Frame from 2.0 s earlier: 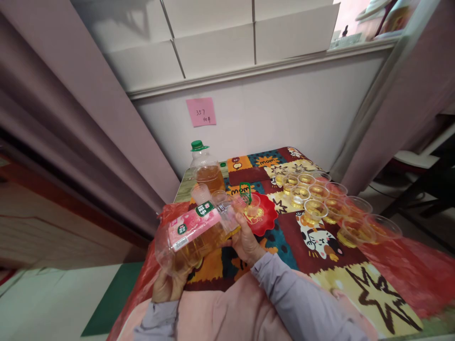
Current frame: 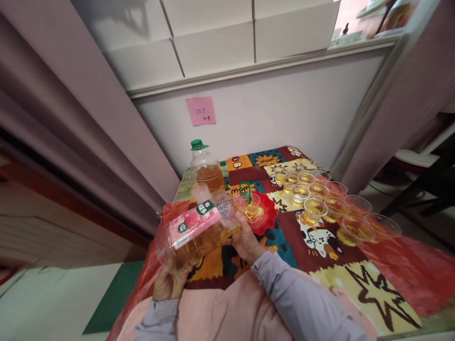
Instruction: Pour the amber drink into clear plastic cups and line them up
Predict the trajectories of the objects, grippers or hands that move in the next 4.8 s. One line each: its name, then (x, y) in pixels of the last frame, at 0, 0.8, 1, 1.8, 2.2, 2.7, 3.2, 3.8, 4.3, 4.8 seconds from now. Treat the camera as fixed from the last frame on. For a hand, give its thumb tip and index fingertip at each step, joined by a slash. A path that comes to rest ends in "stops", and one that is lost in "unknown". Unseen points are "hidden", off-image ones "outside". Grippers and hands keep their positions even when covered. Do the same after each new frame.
clear plastic cup: (252, 207) (252, 207) (252, 207) (252, 207) (252, 207) (252, 207) (252, 207) (252, 207) (250, 203) (270, 198)
right hand: (234, 211)/(223, 208) (235, 211)/(223, 209) (235, 211)/(223, 209) (235, 211)/(224, 209) (228, 218)/(229, 204) (220, 233)/(226, 205) (235, 211)/(227, 208) (266, 198)/(268, 197) (247, 207)/(251, 192) (264, 203)/(266, 183)

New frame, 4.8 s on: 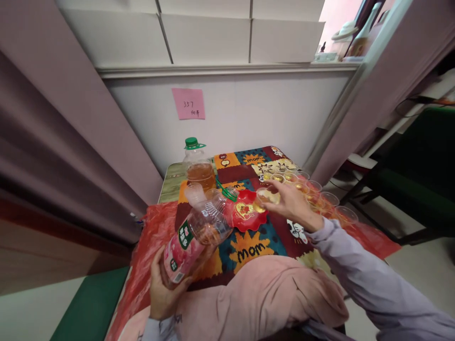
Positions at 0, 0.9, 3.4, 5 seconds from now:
clear plastic cup: (268, 197) (311, 222) stops
right hand: (261, 202)/(262, 184) (309, 222)/(308, 203) (201, 208)/(203, 204) unknown

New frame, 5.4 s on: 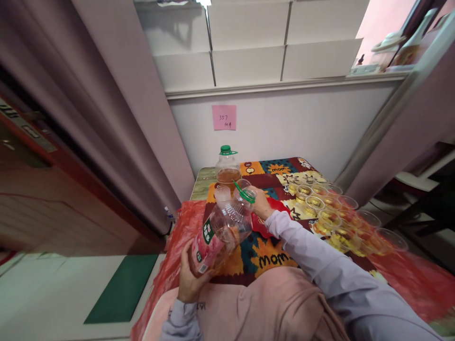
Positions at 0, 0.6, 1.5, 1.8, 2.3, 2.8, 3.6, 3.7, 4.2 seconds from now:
clear plastic cup: (243, 190) (268, 214) stops
left hand: (213, 266)/(193, 240) (215, 267)/(193, 240) (214, 263)/(192, 239) (214, 263)/(192, 239) (213, 264)/(192, 239) (214, 263)/(192, 239) (216, 265)/(193, 238) (216, 267)/(190, 237) (222, 271)/(196, 234)
right hand: (241, 196)/(240, 196) (271, 214)/(270, 216) (280, 216)/(283, 213) (276, 239)/(272, 232) (277, 222)/(278, 217) (275, 217)/(277, 206) (243, 239)/(241, 201) (244, 241)/(242, 202) (249, 232)/(247, 203)

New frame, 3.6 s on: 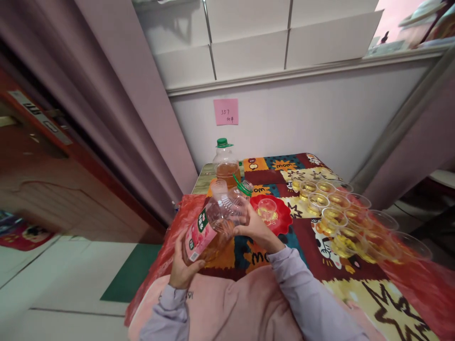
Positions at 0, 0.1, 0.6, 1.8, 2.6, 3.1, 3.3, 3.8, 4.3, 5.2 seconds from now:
left hand: (204, 257)/(187, 229) (204, 259)/(184, 228) (211, 264)/(190, 226) (185, 236)/(187, 223) unknown
right hand: (229, 233)/(234, 196) (230, 235)/(236, 196) (237, 226)/(241, 198) (234, 225)/(240, 199) (246, 208)/(240, 196) (247, 207)/(242, 197) (249, 206)/(242, 198) (249, 206)/(241, 199) (251, 204)/(239, 201) (252, 204)/(239, 202)

